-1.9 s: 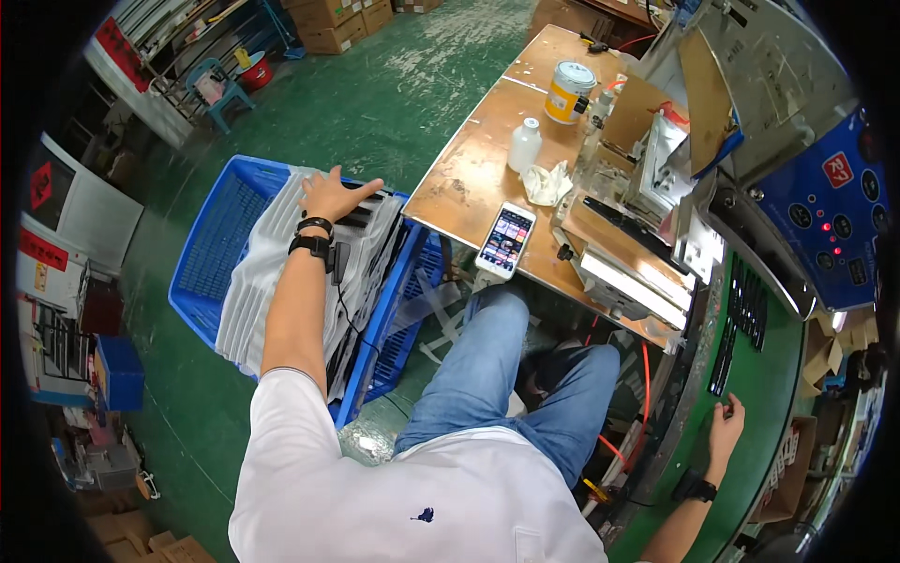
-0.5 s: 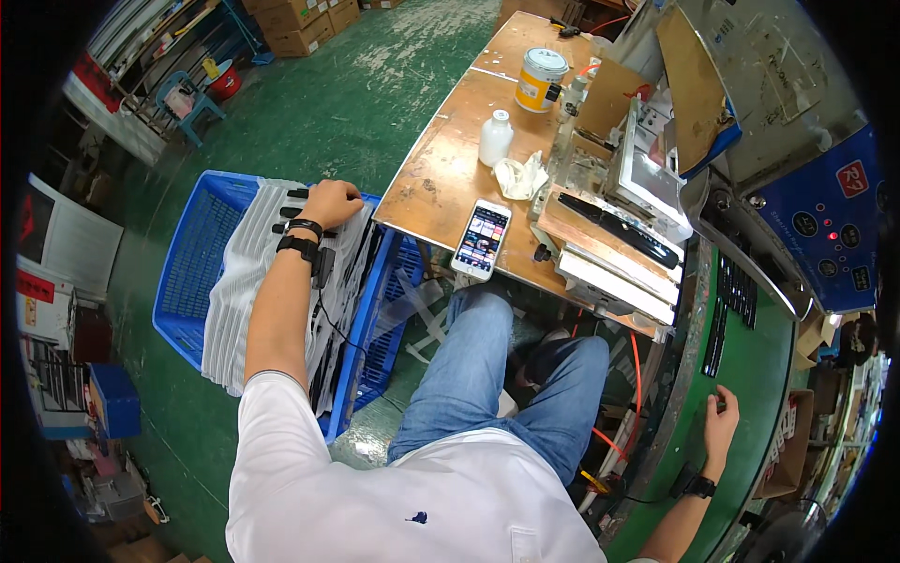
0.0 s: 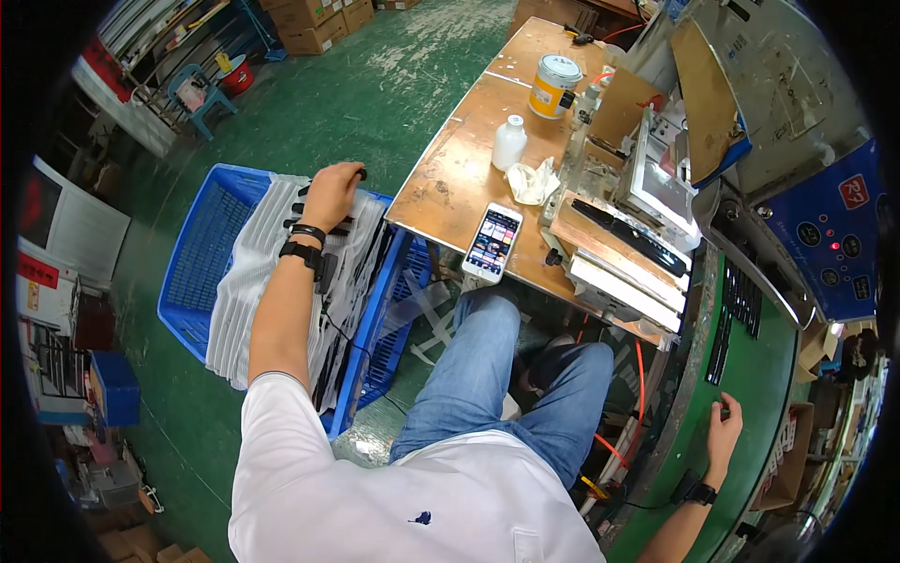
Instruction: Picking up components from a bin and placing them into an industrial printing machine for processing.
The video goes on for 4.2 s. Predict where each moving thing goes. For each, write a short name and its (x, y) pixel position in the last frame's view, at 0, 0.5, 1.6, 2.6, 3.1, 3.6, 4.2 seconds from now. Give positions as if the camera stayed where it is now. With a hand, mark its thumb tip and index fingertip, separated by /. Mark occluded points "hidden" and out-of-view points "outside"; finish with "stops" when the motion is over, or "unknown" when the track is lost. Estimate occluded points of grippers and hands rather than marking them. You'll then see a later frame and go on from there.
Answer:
black tapered plastic strip: (630, 236) (630, 236) (630, 236) (720, 373) (727, 337) stops
black tapered plastic strip: (335, 182) (284, 181) (316, 260) (616, 226) (616, 226) (616, 226) (729, 295)
black tapered plastic strip: hidden hidden (351, 352) (351, 352) (293, 307) (270, 301) (617, 230)
left hand: (354, 175)/(359, 167) (288, 187)/(287, 173) (318, 280)/(315, 262) (473, 269)/(488, 230) (269, 312)/(264, 297) (268, 299)/(267, 278) (611, 249)/(630, 226)
right hand: (718, 404)/(723, 395) (722, 397)/(727, 388) (676, 280)/(684, 255) (713, 387)/(721, 386) (731, 370)/(742, 360) (705, 313)/(711, 293) (727, 325)/(735, 314)

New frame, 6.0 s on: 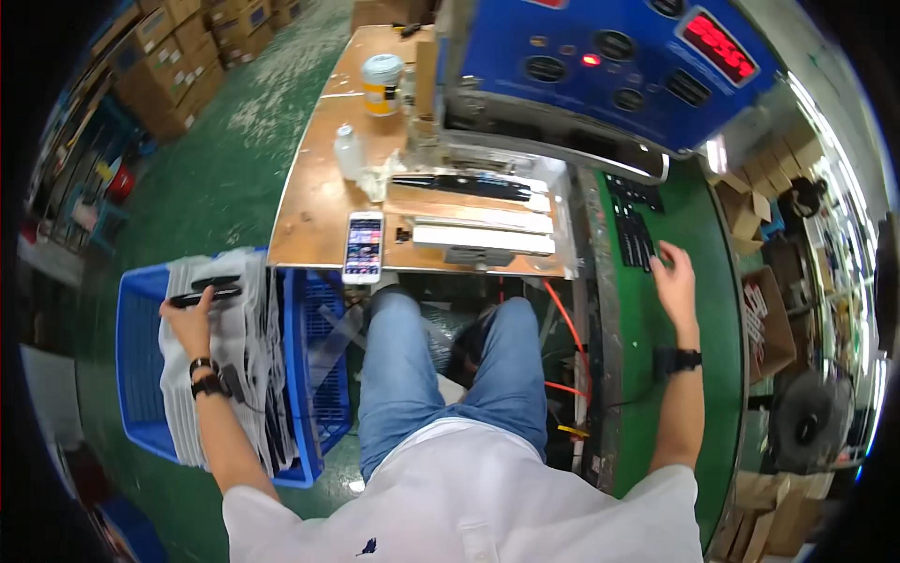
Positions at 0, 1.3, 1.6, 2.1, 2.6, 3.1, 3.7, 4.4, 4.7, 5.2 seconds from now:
black tapered plastic strip: (461, 184) (663, 257) (677, 266) (667, 247) hidden hidden hidden hidden hidden hidden
black tapered plastic strip: (202, 297) (472, 184) (472, 184) (472, 184) (472, 184) (557, 180) (678, 267) hidden hidden hidden
black tapered plastic strip: (215, 281) (215, 281) (215, 281) (228, 272) (192, 261) (441, 182) (474, 178) stops
white foam sheet: (211, 359) (211, 359) (211, 359) (211, 359) (211, 359) (211, 359) (211, 359) (212, 367) (210, 368) (193, 349)
left hand: (214, 284)/(185, 287) (358, 225)/(355, 179) (203, 256)/(194, 247) (231, 267)/(224, 260) (213, 274)/(203, 260) (400, 197)/(401, 167) (369, 286)/(351, 254) (261, 420)/(248, 420) (254, 412)/(243, 414) (227, 401)/(222, 402)
right hand: (659, 264)/(666, 247) (670, 282)/(675, 284) (677, 283)/(682, 279) (676, 273)/(686, 263) (612, 224)/(613, 199) (585, 207)/(592, 188) (681, 283)/(688, 285) (688, 277)/(694, 267) stops

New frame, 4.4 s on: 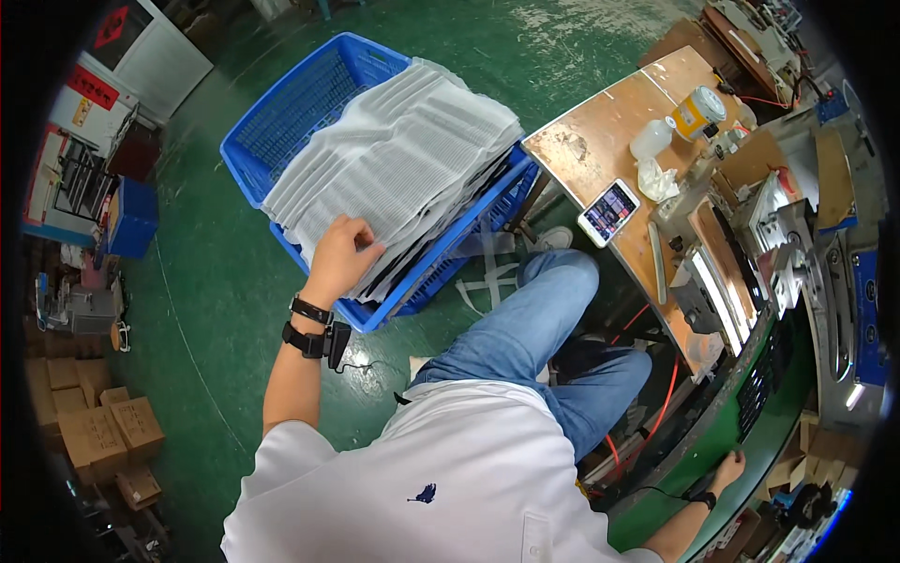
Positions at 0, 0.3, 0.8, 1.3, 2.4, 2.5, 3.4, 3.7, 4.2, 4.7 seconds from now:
black tapered plastic strip: (731, 242) (731, 242) (731, 242) (731, 242) (731, 242) (731, 242) (762, 448) (756, 435) (761, 419) (766, 411)
black tapered plastic strip: hidden hidden hidden (355, 137) (350, 131) (356, 109) (751, 277) (740, 248) (740, 260) (740, 260)
white foam sheet: (387, 169) (390, 168) (390, 140) (303, 83) (283, 116) stops
left hand: (379, 250)/(366, 239) (386, 240)/(371, 231) (369, 207)/(362, 203) (243, 90)/(242, 87) (333, 139)/(333, 131) (343, 123)/(344, 111) (728, 265)/(744, 259) (720, 263)/(733, 252) (665, 224)/(688, 200) (448, 164)/(447, 145)
right hand: (734, 451)/(742, 449) (734, 450)/(740, 448) (734, 451)/(737, 451) (733, 453)/(737, 452) (753, 393)/(764, 380) (755, 369)/(766, 354) (739, 459)/(735, 463) (735, 449)/(732, 456) (736, 438)/(744, 441) (738, 440)/(749, 441)

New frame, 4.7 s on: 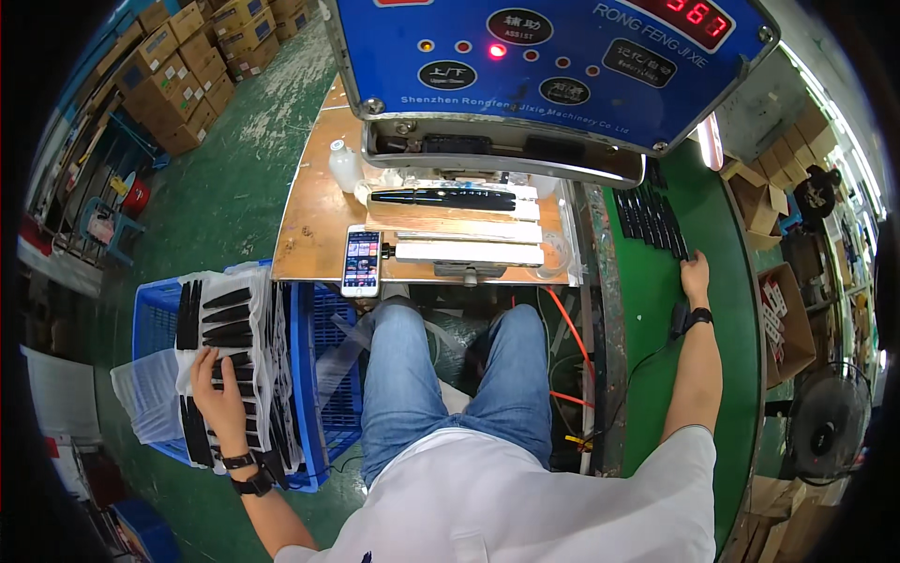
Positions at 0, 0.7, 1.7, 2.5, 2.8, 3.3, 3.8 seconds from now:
white wiping cloth: (364, 190) (364, 190) (383, 190) (368, 392) (432, 370) (450, 373) (494, 335)
left hand: (227, 361)/(217, 349) (383, 335)/(376, 316) (376, 198)/(372, 194) (366, 371)/(350, 336) (410, 368)/(393, 335) (436, 349)/(444, 340) (338, 205)/(324, 198)
right hand: (684, 260)/(695, 248) (549, 271)/(549, 271) (489, 356)/(487, 335) (397, 371)/(385, 346) (427, 365)/(425, 338) (448, 358)/(455, 345) (516, 321)/(524, 313)

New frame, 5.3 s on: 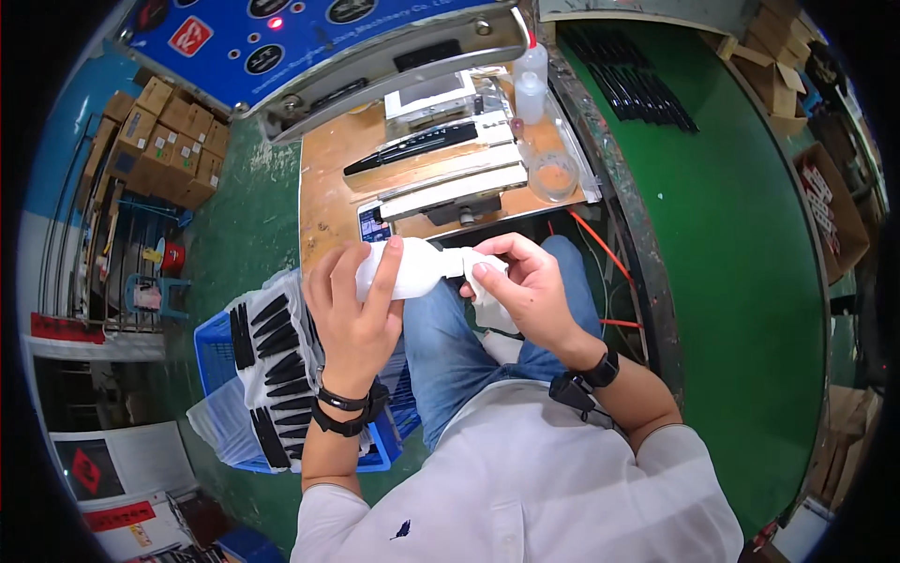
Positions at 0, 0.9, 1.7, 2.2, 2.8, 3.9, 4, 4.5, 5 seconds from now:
white wiping cloth: (488, 289) (476, 294) (464, 146) (422, 137) (427, 133) (556, 208) (567, 182) (596, 193) (574, 212)
small white plastic bottle: (405, 267) (398, 273) (310, 213) stops
left hand: (391, 288)/(399, 242) (394, 297)/(385, 246) (326, 214)/(298, 214) (445, 204)/(391, 149) (453, 207)/(393, 148) (497, 197)/(412, 139) (508, 194)/(418, 138) (583, 233)/(541, 145) (450, 228)/(432, 221)
right hand: (477, 269)/(473, 254) (468, 264)/(463, 254) (460, 158)/(454, 142) (442, 146)/(440, 135) (450, 144)/(444, 134) (557, 183)/(556, 175) (566, 181)/(565, 173) (591, 180)/(591, 170) (585, 185)/(585, 168)

